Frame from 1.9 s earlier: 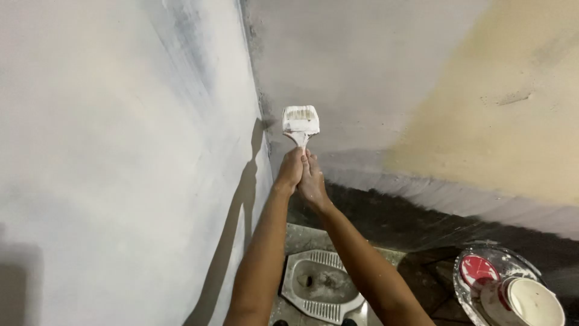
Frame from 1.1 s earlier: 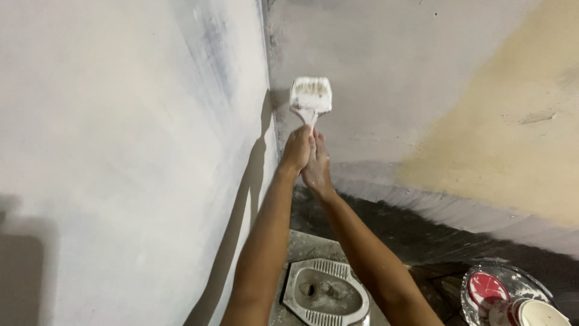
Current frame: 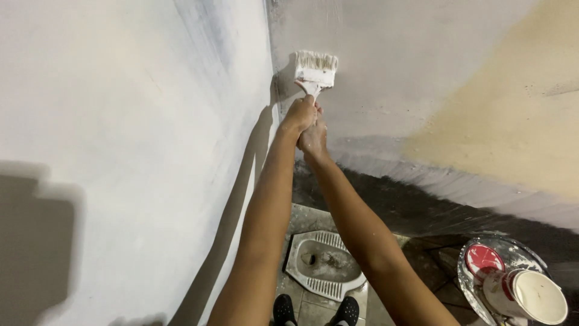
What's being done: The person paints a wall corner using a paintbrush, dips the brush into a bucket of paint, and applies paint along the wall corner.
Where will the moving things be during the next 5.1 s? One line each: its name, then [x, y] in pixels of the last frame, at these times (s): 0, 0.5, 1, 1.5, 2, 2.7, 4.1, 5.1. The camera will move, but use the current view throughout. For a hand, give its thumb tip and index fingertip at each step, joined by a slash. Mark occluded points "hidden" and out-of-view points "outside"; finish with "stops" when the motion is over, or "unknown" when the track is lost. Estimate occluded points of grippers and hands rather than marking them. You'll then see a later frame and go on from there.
wide paint-covered paintbrush: [314, 81] [312, 104] [301, 128] [302, 82] [303, 43] hidden [279, 85] hidden
left hand: [311, 96]/[317, 108] [312, 117]/[317, 129] [308, 121]/[312, 130] [302, 92]/[307, 105] [302, 54]/[317, 76] [273, 8]/[289, 44] [285, 97]/[295, 103] [269, 54]/[279, 71]
right hand: [308, 108]/[301, 108] [314, 124]/[305, 128] [306, 134]/[295, 142] [311, 105]/[293, 111] [312, 78]/[303, 71] [285, 46]/[269, 43] [286, 101]/[285, 99] [273, 56]/[282, 42]

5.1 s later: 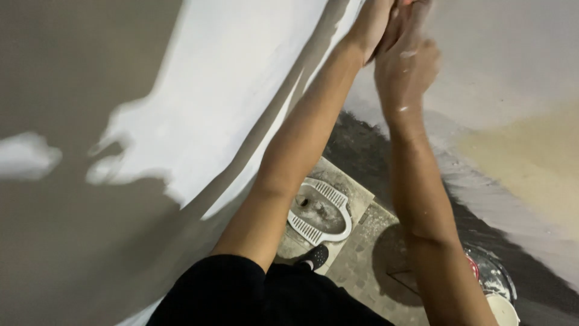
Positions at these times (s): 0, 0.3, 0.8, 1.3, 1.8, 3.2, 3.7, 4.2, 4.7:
wide paint-covered paintbrush: hidden hidden [351, 51] [349, 79] [383, 7] [341, 86] [367, 38] [388, 17] [354, 68]
left hand: [387, 3]/[387, 30] [386, 19]/[390, 47] [350, 69]/[362, 89] [347, 93]/[355, 109] [385, 20]/[390, 52] [342, 100]/[344, 115] [366, 57]/[369, 78] [390, 44]/[380, 58] [357, 87]/[355, 97]
right hand: [398, 9]/outside [388, 31]/[397, 30] [350, 97]/[356, 85] [350, 114]/[356, 108] [386, 53]/[393, 58] [340, 122]/[348, 118] [368, 79]/[375, 84] [371, 71]/[379, 64] [340, 101]/[338, 105]

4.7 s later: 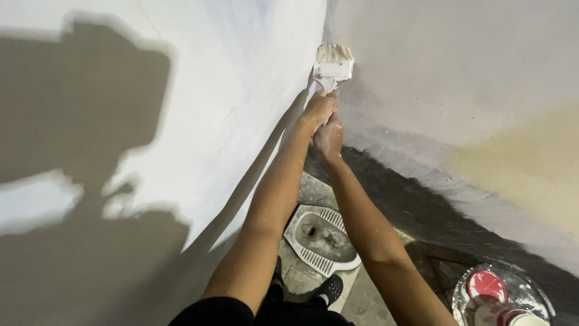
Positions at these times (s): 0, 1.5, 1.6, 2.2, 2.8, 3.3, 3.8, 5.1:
wide paint-covered paintbrush: [331, 74] [335, 32] [336, 39] [323, 94] [326, 87] [344, 48] [337, 79] [345, 62]
left hand: [337, 91]/[337, 101] [339, 46]/[353, 58] [342, 57]/[350, 71] [328, 103]/[329, 117] [333, 96]/[339, 108] [343, 67]/[353, 78] [331, 89]/[337, 106] [337, 68]/[343, 80]
right hand: [321, 106]/[322, 110] [336, 81]/[345, 64] [338, 88]/[344, 86] [333, 128]/[336, 129] [342, 108]/[332, 118] [347, 90]/[349, 81] [321, 113]/[315, 111] [340, 84]/[326, 83]

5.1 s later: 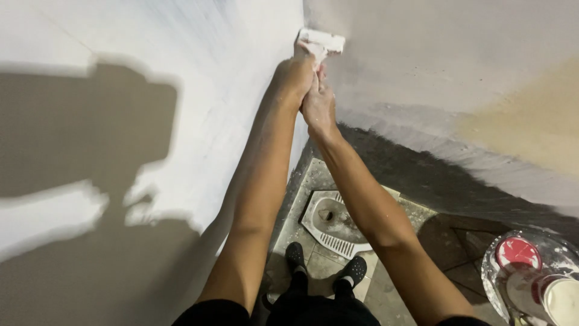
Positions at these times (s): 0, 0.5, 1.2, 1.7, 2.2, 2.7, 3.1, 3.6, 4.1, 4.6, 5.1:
wide paint-covered paintbrush: [319, 46] [316, 16] [323, 85] [329, 115] [325, 77] [329, 6] outside outside [316, 58] [321, 57] outside
left hand: [312, 54]/[321, 66] [311, 26]/[324, 47] [318, 94]/[322, 103] [331, 117]/[333, 125] [321, 83]/[326, 95] [337, 7]/[338, 31] outside [329, 17]/[344, 36] [324, 72]/[329, 84] [327, 91]/[339, 91] [330, 189]/[334, 194]
right hand: [318, 71]/[305, 71] [304, 66]/[308, 56] [314, 116]/[317, 112] [326, 132]/[320, 145] [330, 93]/[327, 102] [338, 53]/[347, 33] [340, 3]/[356, 3] [329, 58]/[335, 39] [325, 100]/[331, 90] [335, 94]/[344, 86] [355, 17]/[364, 7]

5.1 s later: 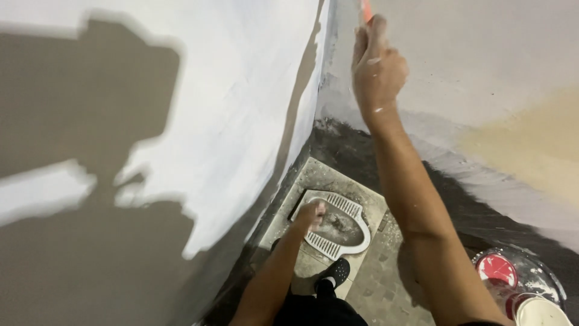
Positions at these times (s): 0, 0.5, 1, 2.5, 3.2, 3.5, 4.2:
wide paint-covered paintbrush: [365, 9] [336, 10] [320, 37] [312, 59] [313, 98] [321, 104] [333, 47]
left hand: [319, 193]/[322, 198] [352, 25]/[358, 35] [333, 57]/[337, 70] [322, 78]/[321, 90] [319, 112]/[323, 121] [321, 111]/[324, 119] [331, 64]/[335, 72]
right hand: [362, 29]/[372, 22] [332, 56]/[344, 47] [322, 83]/[324, 79] [310, 100]/[318, 91] [316, 115]/[316, 121] [324, 114]/[316, 119] [335, 72]/[325, 67]

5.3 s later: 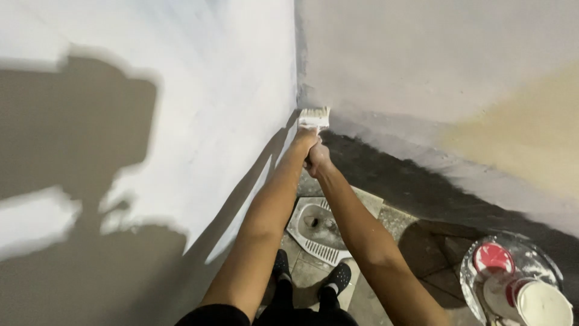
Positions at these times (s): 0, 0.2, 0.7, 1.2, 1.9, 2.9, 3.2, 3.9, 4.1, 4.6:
wide paint-covered paintbrush: [313, 123] [324, 123] [351, 74] [382, 28] [354, 85] [312, 83] [325, 42] [315, 67] [312, 80] [303, 130]
left hand: [324, 117]/[323, 127] [331, 132]/[325, 128] [349, 84]/[348, 102] [384, 20]/[386, 48] [348, 101]/[352, 114] [315, 87]/[304, 93] [323, 41]/[325, 49] [314, 80]/[320, 97] [311, 93]/[315, 105] [309, 140]/[316, 153]
right hand: [315, 134]/[304, 142] [326, 130]/[311, 137] [348, 103]/[341, 95] [382, 54]/[378, 37] [349, 115]/[336, 111] [315, 95]/[301, 104] [330, 62]/[305, 65] [305, 98]/[308, 88] [305, 107]/[312, 101] [308, 154]/[311, 158]

